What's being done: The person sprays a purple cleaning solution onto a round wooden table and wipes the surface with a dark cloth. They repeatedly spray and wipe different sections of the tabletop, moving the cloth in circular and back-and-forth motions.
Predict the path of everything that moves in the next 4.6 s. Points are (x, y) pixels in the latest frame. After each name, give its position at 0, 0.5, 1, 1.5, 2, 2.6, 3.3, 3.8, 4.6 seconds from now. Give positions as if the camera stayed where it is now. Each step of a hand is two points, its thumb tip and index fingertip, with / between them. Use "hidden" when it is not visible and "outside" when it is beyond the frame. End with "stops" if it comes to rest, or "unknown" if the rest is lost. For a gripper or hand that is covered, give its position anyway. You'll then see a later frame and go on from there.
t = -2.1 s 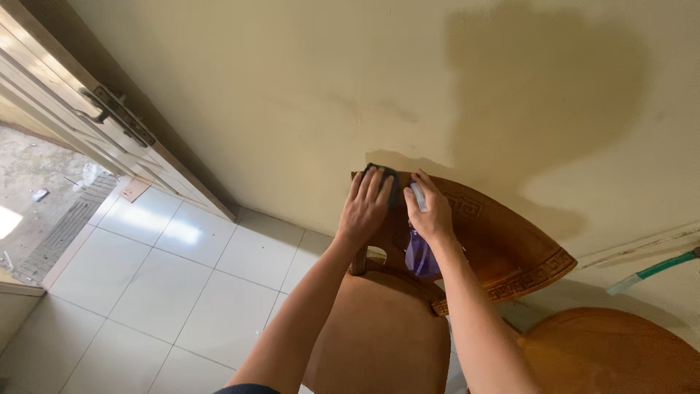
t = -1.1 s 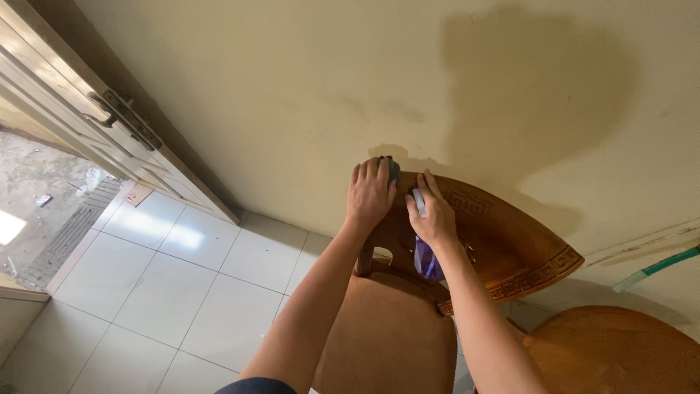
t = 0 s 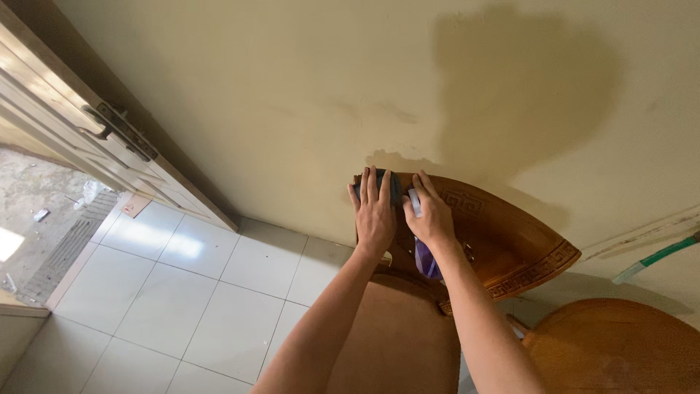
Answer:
dark gray and yellow cloth: (380, 184) (416, 217) (513, 303) outside outside outside outside outside outside
purple spray bottle: (425, 242) (435, 251) (534, 356) outside outside outside outside outside outside
left hand: (388, 205)/(385, 176) (422, 228)/(417, 204) (501, 297)/(499, 264) outside/(633, 389) outside outside outside outside outside
right hand: (406, 199)/(416, 176) (430, 209)/(438, 198) (540, 313)/(551, 300) outside outside outside outside outside outside

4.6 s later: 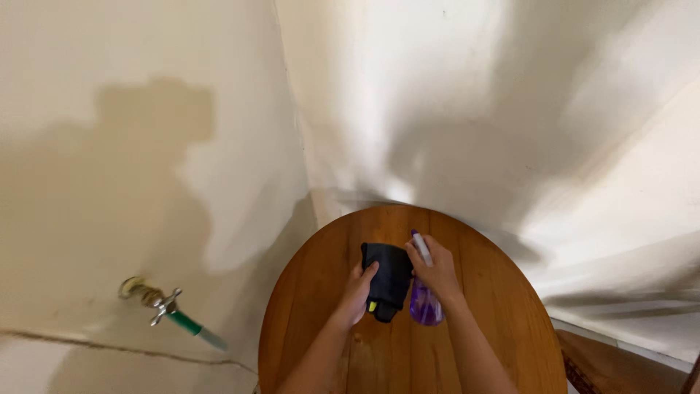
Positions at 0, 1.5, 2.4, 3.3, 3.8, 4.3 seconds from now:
dark gray and yellow cloth: (386, 278) (384, 277) (385, 275) (380, 272) (381, 264) (380, 287)
purple spray bottle: (424, 287) (405, 296) (405, 298) (406, 300) (407, 306) (411, 307)
left hand: (375, 261)/(381, 260) (380, 263)/(383, 265) (383, 265)/(384, 260) (373, 261)/(375, 252) (373, 262)/(379, 250) (371, 283)/(376, 268)
right hand: (408, 243)/(410, 243) (409, 265)/(407, 266) (407, 272)/(406, 269) (405, 277)/(403, 271) (408, 277)/(412, 271) (409, 307)/(452, 281)

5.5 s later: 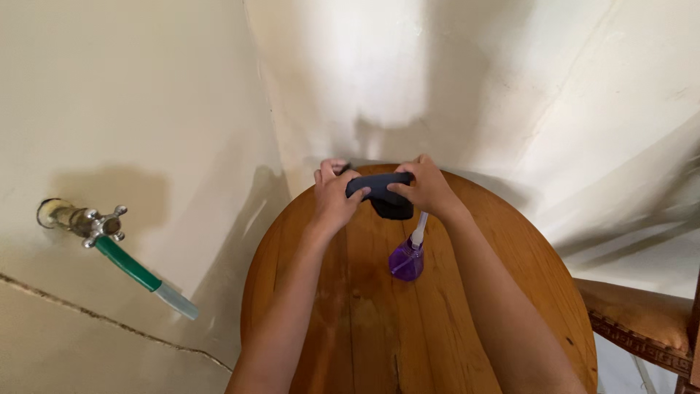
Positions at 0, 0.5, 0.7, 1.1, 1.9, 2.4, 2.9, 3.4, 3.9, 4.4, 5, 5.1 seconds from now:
dark gray and yellow cloth: (382, 192) (380, 190) (365, 187) (360, 199) (370, 195) (360, 183) (339, 190) (343, 192) (341, 185) (344, 182) (355, 189) (354, 185)
purple spray bottle: (410, 251) (410, 251) (410, 251) (410, 251) (410, 251) (403, 211) (405, 205) (393, 215) (396, 220) (395, 217) (394, 188) (394, 188)
left hand: (366, 190)/(360, 180) (365, 192)/(360, 192) (363, 186)/(360, 187) (364, 204)/(363, 198) (356, 189)/(357, 189) (347, 190)/(347, 179) (321, 189)/(337, 181) (327, 185)/(352, 177) (329, 179)/(344, 172) (321, 178)/(342, 164) (372, 191)/(363, 175) (373, 187)/(364, 171)
right hand: (392, 188)/(398, 177) (388, 179)/(402, 159) (370, 195)/(372, 165) (372, 195)/(367, 179) (398, 236)/(438, 195) (393, 188)/(392, 176) (392, 185)/(385, 169) (368, 198)/(359, 191) (368, 195)/(360, 191) (369, 190)/(368, 188) (384, 170)/(392, 163) (385, 172)/(392, 167)

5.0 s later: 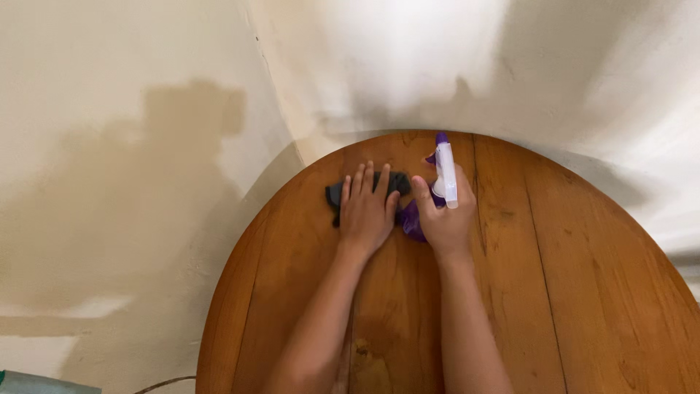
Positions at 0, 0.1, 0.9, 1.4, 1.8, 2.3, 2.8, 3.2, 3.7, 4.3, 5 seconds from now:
dark gray and yellow cloth: (366, 192) (366, 183) (360, 164) (351, 167) (356, 163) (360, 160) (362, 160) (358, 159) (369, 153) (395, 167) (378, 177)
purple spray bottle: (430, 201) (429, 201) (376, 199) (366, 208) (334, 207) (330, 192) (332, 193) (334, 188) (338, 191) stops
left hand: (395, 192)/(384, 164) (397, 185)/(386, 156) (391, 226)/(367, 175) (378, 216)/(362, 153) (342, 202)/(342, 178) (337, 190)/(313, 146) (341, 192)/(324, 150) (342, 187)/(327, 147) (344, 191)/(338, 166) (342, 194)/(339, 176) (349, 203)/(330, 162)
right hand: (415, 175)/(429, 162) (416, 177)/(429, 167) (353, 207)/(370, 179) (388, 180)/(377, 161) (360, 184)/(359, 159) (368, 186)/(367, 158) (361, 184)/(354, 154) (364, 181)/(363, 155) (384, 173)/(380, 148) (387, 190)/(395, 163) (381, 203)/(383, 175)

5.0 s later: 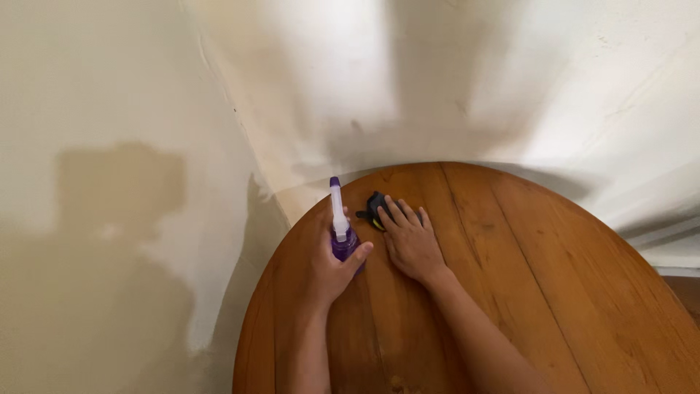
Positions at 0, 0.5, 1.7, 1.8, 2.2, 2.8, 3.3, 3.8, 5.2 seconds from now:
dark gray and yellow cloth: (381, 211) (377, 201) (383, 191) (399, 192) (395, 192) (369, 208) (370, 204) (378, 182) (430, 200)
purple spray bottle: (345, 236) (343, 238) (343, 237) (344, 234) (342, 237) (347, 233) (349, 236) (348, 238) (393, 277)
left hand: (367, 241)/(341, 207) (356, 231)/(339, 200) (359, 233)/(339, 197) (359, 232)/(339, 198) (356, 232)/(339, 198) (361, 231)/(343, 195) (364, 233)/(344, 197) (364, 234)/(347, 197) (416, 245)/(413, 238)
right hand: (388, 234)/(383, 208) (384, 223)/(378, 197) (389, 212)/(387, 187) (396, 219)/(400, 190) (389, 215)/(392, 187) (381, 231)/(373, 204) (384, 223)/(375, 197) (379, 205)/(374, 181) (448, 184)/(426, 187)

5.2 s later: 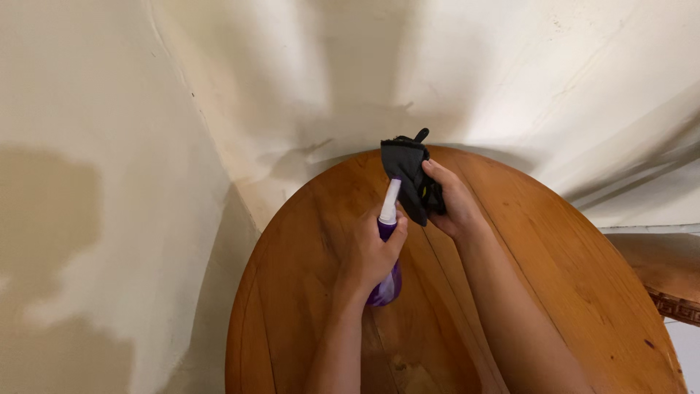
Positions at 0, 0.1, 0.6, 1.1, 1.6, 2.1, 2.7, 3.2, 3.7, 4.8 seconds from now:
dark gray and yellow cloth: (411, 177) (411, 178) (395, 169) (373, 186) (372, 180) (378, 174) (391, 169) (377, 174) (375, 180) (372, 169)
purple spray bottle: (385, 252) (386, 252) (361, 217) (347, 210) (343, 207) (348, 208) (350, 209) (353, 208) (353, 209) (340, 207)
left hand: (405, 219)/(400, 213) (407, 220)/(401, 218) (386, 212)/(365, 178) (377, 216)/(345, 198) (374, 214)/(342, 197) (373, 214)/(347, 200) (375, 213)/(350, 200) (376, 213)/(351, 199) (377, 214)/(351, 198) (363, 209)/(335, 194)
right hand: (427, 160)/(407, 165) (425, 159)/(404, 163) (401, 183)/(400, 164) (369, 210)/(368, 181) (370, 206)/(368, 178) (387, 194)/(385, 169) (383, 197)/(387, 170) (375, 201)/(371, 177) (374, 212)/(367, 182) (367, 197)/(363, 172)

